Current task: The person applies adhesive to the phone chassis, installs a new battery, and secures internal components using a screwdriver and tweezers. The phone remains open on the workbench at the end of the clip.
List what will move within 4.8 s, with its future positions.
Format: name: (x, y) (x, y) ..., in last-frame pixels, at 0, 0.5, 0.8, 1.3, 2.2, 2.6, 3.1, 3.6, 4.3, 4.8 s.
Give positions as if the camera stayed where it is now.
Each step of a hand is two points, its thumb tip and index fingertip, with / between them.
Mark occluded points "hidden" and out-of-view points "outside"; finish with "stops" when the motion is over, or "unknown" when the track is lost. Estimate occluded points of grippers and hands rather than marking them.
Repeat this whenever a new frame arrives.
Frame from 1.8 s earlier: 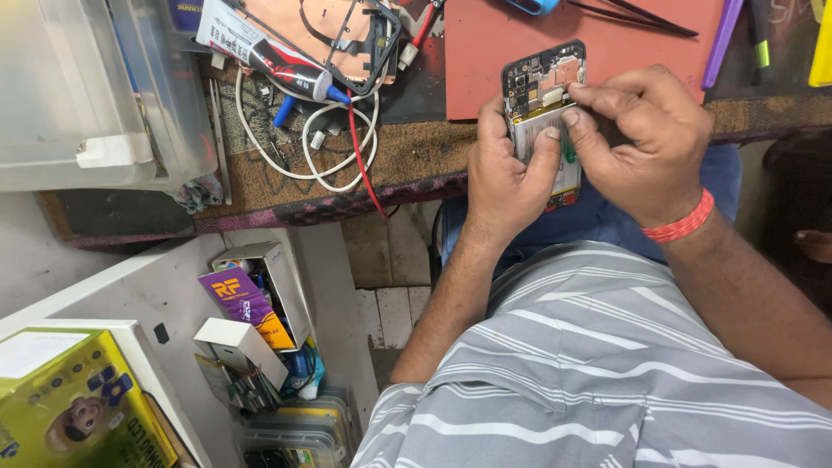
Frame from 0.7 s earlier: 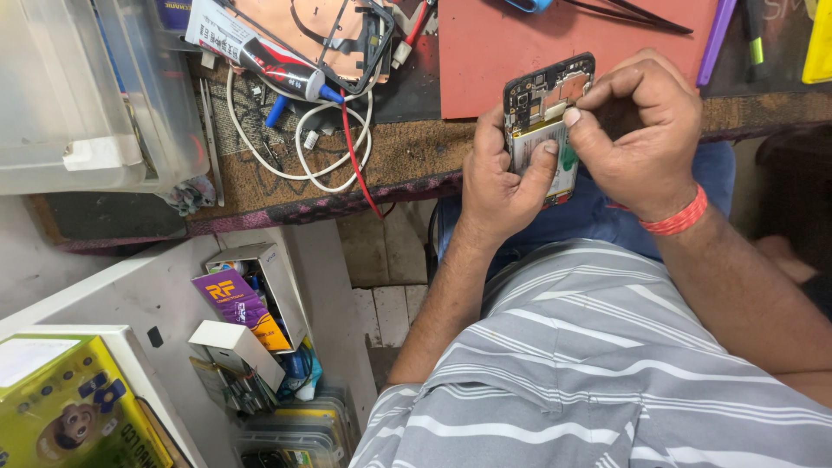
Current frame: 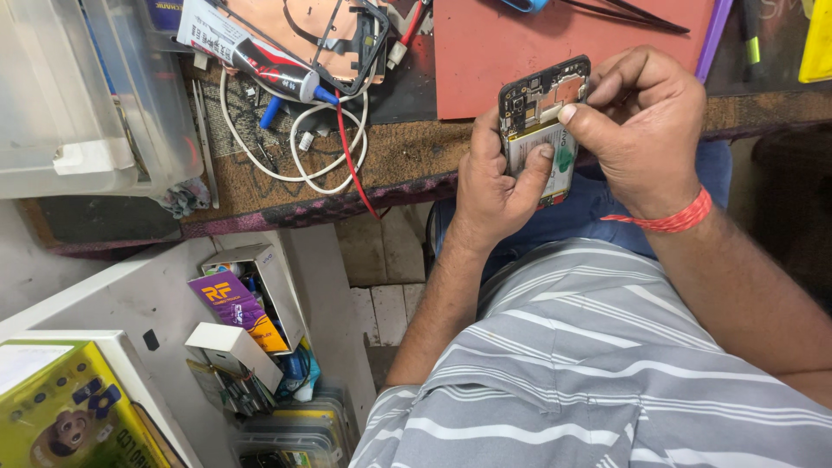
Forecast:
left hand: (544, 149)/(518, 103) (540, 135)/(513, 94) (536, 135)/(510, 90) (531, 133)/(506, 93) (534, 127)/(506, 92) (533, 129)/(509, 96) (533, 128)/(510, 100) (536, 130)/(511, 97) stops
right hand: (564, 102)/(598, 100) (554, 117)/(569, 99) (552, 122)/(552, 102) (549, 125)/(547, 98) (553, 125)/(553, 100) (561, 131)/(553, 105) (548, 139)/(523, 115) (556, 138)/(557, 104) (552, 141)/(528, 116) (562, 148)/(566, 107)

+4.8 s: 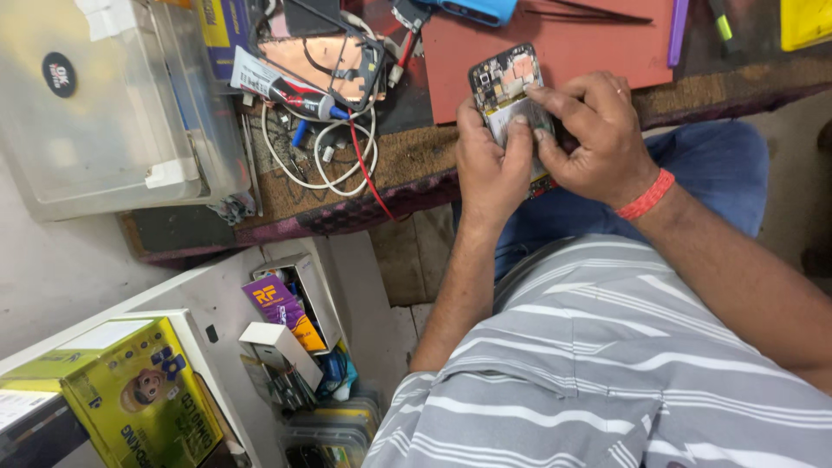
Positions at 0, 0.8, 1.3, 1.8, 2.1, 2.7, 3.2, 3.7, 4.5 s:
opened smartphone with exposed battery: (519, 122) (521, 125) (538, 105) (525, 101) (520, 94) (523, 93) (509, 87) (532, 83) (535, 72)
left hand: (519, 116)/(494, 92) (511, 132)/(488, 106) (514, 151)/(503, 159) (494, 139)/(436, 118) (492, 127)/(436, 121) (488, 123)/(428, 112) (460, 129)/(435, 123) (460, 136)/(435, 106) (462, 125)/(459, 131)
right hand: (539, 130)/(532, 92) (541, 192)/(558, 132) (579, 129)/(577, 86) (544, 139)/(532, 93) (535, 132)/(535, 86) (570, 107)/(563, 82) (500, 137)/(474, 102) (515, 139)/(508, 106) (654, 130)/(658, 140)

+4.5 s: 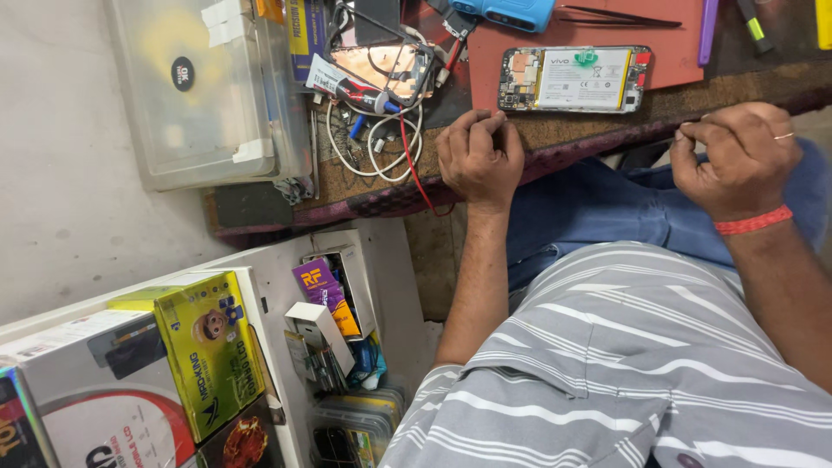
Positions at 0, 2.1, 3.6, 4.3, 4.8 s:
opened smartphone with exposed battery: (575, 79) (575, 79) (575, 79) (570, 77) (583, 110)
black motherboard cover with graphite flap: hidden hidden (514, 81) (517, 81) (536, 86)
left hand: (500, 118)/(497, 123) (490, 121)/(482, 120) (490, 122)/(481, 127) (492, 119)/(487, 98) (513, 114)/(523, 96)

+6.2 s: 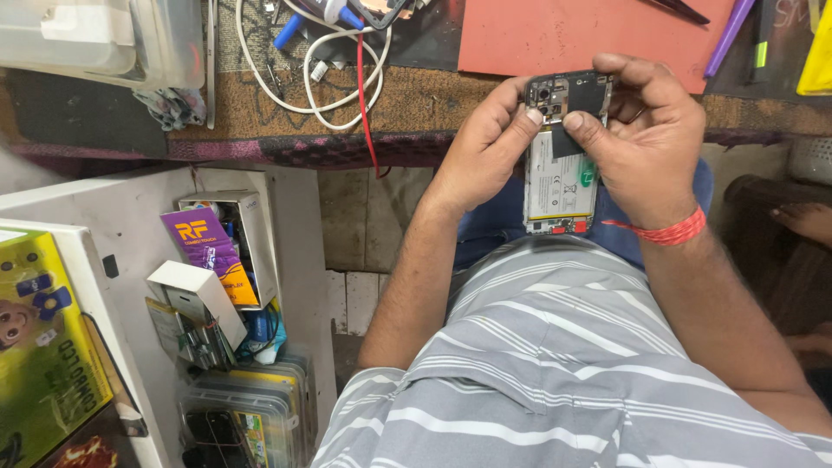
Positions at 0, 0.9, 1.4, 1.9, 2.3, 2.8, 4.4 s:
opened smartphone with exposed battery: (564, 153) (563, 155) (559, 157) (559, 150) (556, 125) (558, 110) (571, 65)
black motherboard cover with graphite flap: (569, 104) (650, 98) (617, 100) (606, 88) (620, 46) (584, 17) outside
left hand: (541, 112)/(556, 84) (549, 138)/(554, 90) (526, 120)/(550, 89) (522, 104)/(546, 84) (506, 93)/(527, 68) (503, 87)/(520, 62) (509, 78)/(518, 59)
right hand: (569, 116)/(598, 63) (606, 95)/(627, 86) (557, 105)/(581, 87) (554, 103)/(581, 85) (631, 13)/(634, 0) outside outside

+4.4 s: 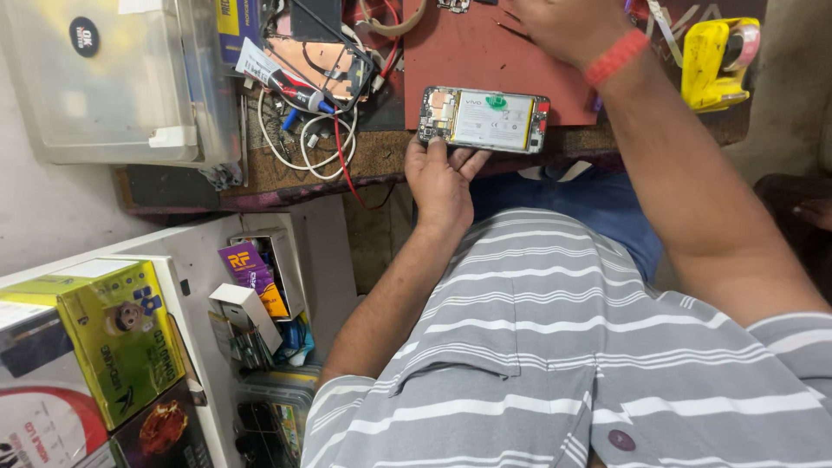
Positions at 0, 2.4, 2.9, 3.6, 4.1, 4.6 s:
opened smartphone with exposed battery: (484, 120) (494, 95) stops
black and green precision screwdriver: hidden (609, 106) (628, 9) (499, 6) outside (595, 63)
right hand: (516, 11)/(529, 7) (621, 109)/(628, 94) (606, 24)/(605, 24) outside outside (561, 51)/(569, 40)

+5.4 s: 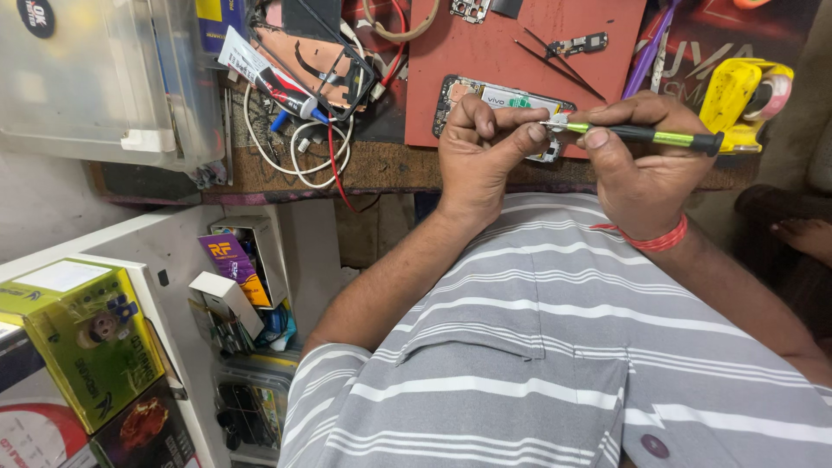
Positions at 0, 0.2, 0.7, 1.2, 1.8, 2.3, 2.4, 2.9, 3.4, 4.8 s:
black and green precision screwdriver: (636, 134) (641, 114) (575, 85) (489, 69) (447, 92) (432, 88) (431, 90) (439, 89) (445, 87) (437, 88)
left hand: (530, 125)/(493, 124) (534, 134)/(504, 108) (457, 164)/(431, 139) (482, 167)/(447, 110) (491, 176)/(449, 113) (494, 176)/(447, 112) (493, 176)/(448, 111) (465, 169)/(447, 108) (469, 173)/(448, 108) (472, 169)/(445, 109)
right hand: (596, 127)/(603, 122) (621, 109)/(618, 105) (561, 84)/(557, 75) (467, 91)/(490, 35) (448, 105)/(436, 63) (432, 88)/(405, 61) (437, 92)/(405, 66) (435, 85)/(412, 63) (437, 89)/(420, 49) (435, 94)/(416, 54)

